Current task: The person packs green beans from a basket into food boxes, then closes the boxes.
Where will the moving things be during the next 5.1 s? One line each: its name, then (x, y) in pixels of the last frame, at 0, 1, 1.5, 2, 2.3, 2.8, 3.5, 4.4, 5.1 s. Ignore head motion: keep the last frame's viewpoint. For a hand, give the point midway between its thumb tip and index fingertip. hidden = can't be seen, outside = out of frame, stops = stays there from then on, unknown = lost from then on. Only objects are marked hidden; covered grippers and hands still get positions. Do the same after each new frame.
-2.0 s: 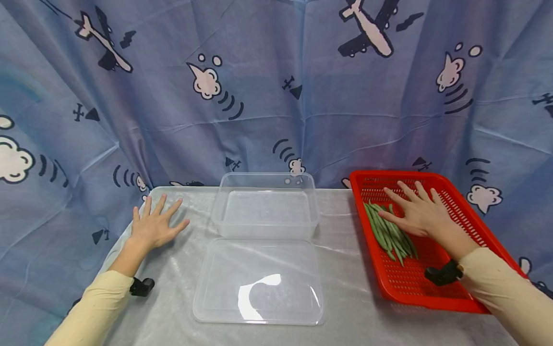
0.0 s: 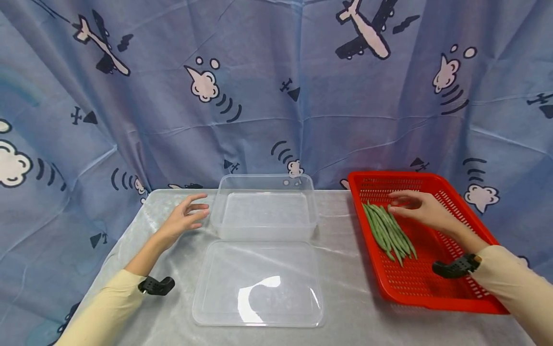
green bean: (387, 231) (387, 231) (387, 231) (387, 231) (387, 231) (390, 230) (393, 226) (393, 213) (392, 204)
left hand: (217, 203) (231, 203) stops
right hand: (399, 204) (388, 209) (385, 212) (383, 211) (383, 212) (385, 211) (394, 206) (401, 198) (405, 185)

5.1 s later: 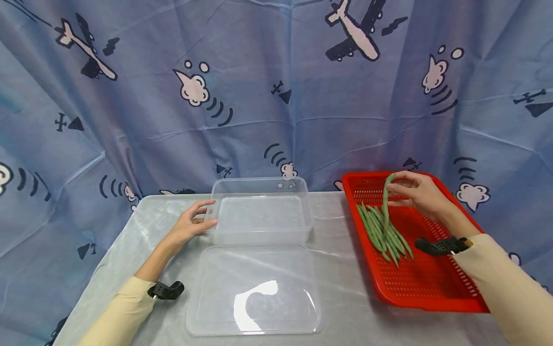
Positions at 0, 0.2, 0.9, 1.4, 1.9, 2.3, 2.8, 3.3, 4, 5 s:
green bean: (385, 205) (383, 200) (368, 181) (352, 180) (324, 179) (305, 179) (288, 182) (278, 201) (267, 210) (267, 210)
right hand: (397, 186) (395, 181) (382, 163) (365, 159) (336, 160) (315, 161) (297, 163) (288, 178) (300, 175) (368, 181)

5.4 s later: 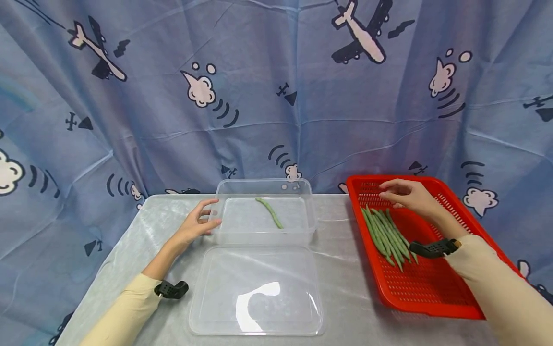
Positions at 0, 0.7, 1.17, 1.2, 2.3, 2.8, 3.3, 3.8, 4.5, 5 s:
right hand: (390, 192) (402, 209) (399, 214) stops

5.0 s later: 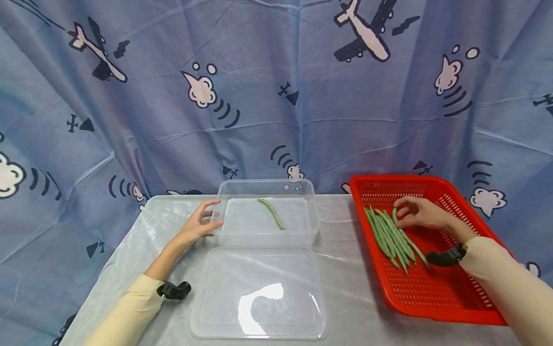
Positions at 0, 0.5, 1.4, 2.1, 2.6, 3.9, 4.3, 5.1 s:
green bean: (408, 239) (409, 239) (413, 217) (406, 213) (381, 197) (299, 197) (288, 197) (280, 215)
right hand: (404, 217) (406, 215) (417, 191) (410, 182) (385, 169) (302, 170) (293, 171) (316, 173)

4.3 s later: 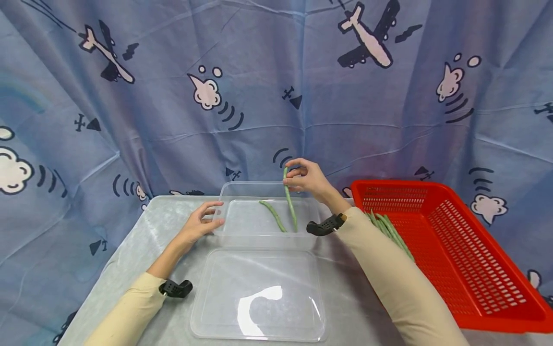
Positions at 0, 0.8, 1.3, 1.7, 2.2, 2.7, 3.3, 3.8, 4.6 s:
green bean: (289, 200) (282, 218) stops
right hand: (295, 174) (318, 176) (358, 176) (381, 184) (395, 198) (401, 214) (395, 216) stops

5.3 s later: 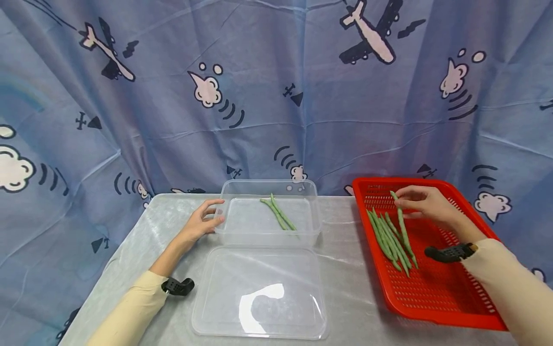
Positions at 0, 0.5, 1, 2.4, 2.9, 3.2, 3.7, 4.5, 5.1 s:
green bean: (403, 224) (403, 208) (398, 199) (329, 192) (300, 197) (288, 201) (260, 231) stops
right hand: (405, 200) (407, 184) (404, 176) (334, 169) (304, 176) (293, 181) (301, 179) (375, 173) (398, 197)

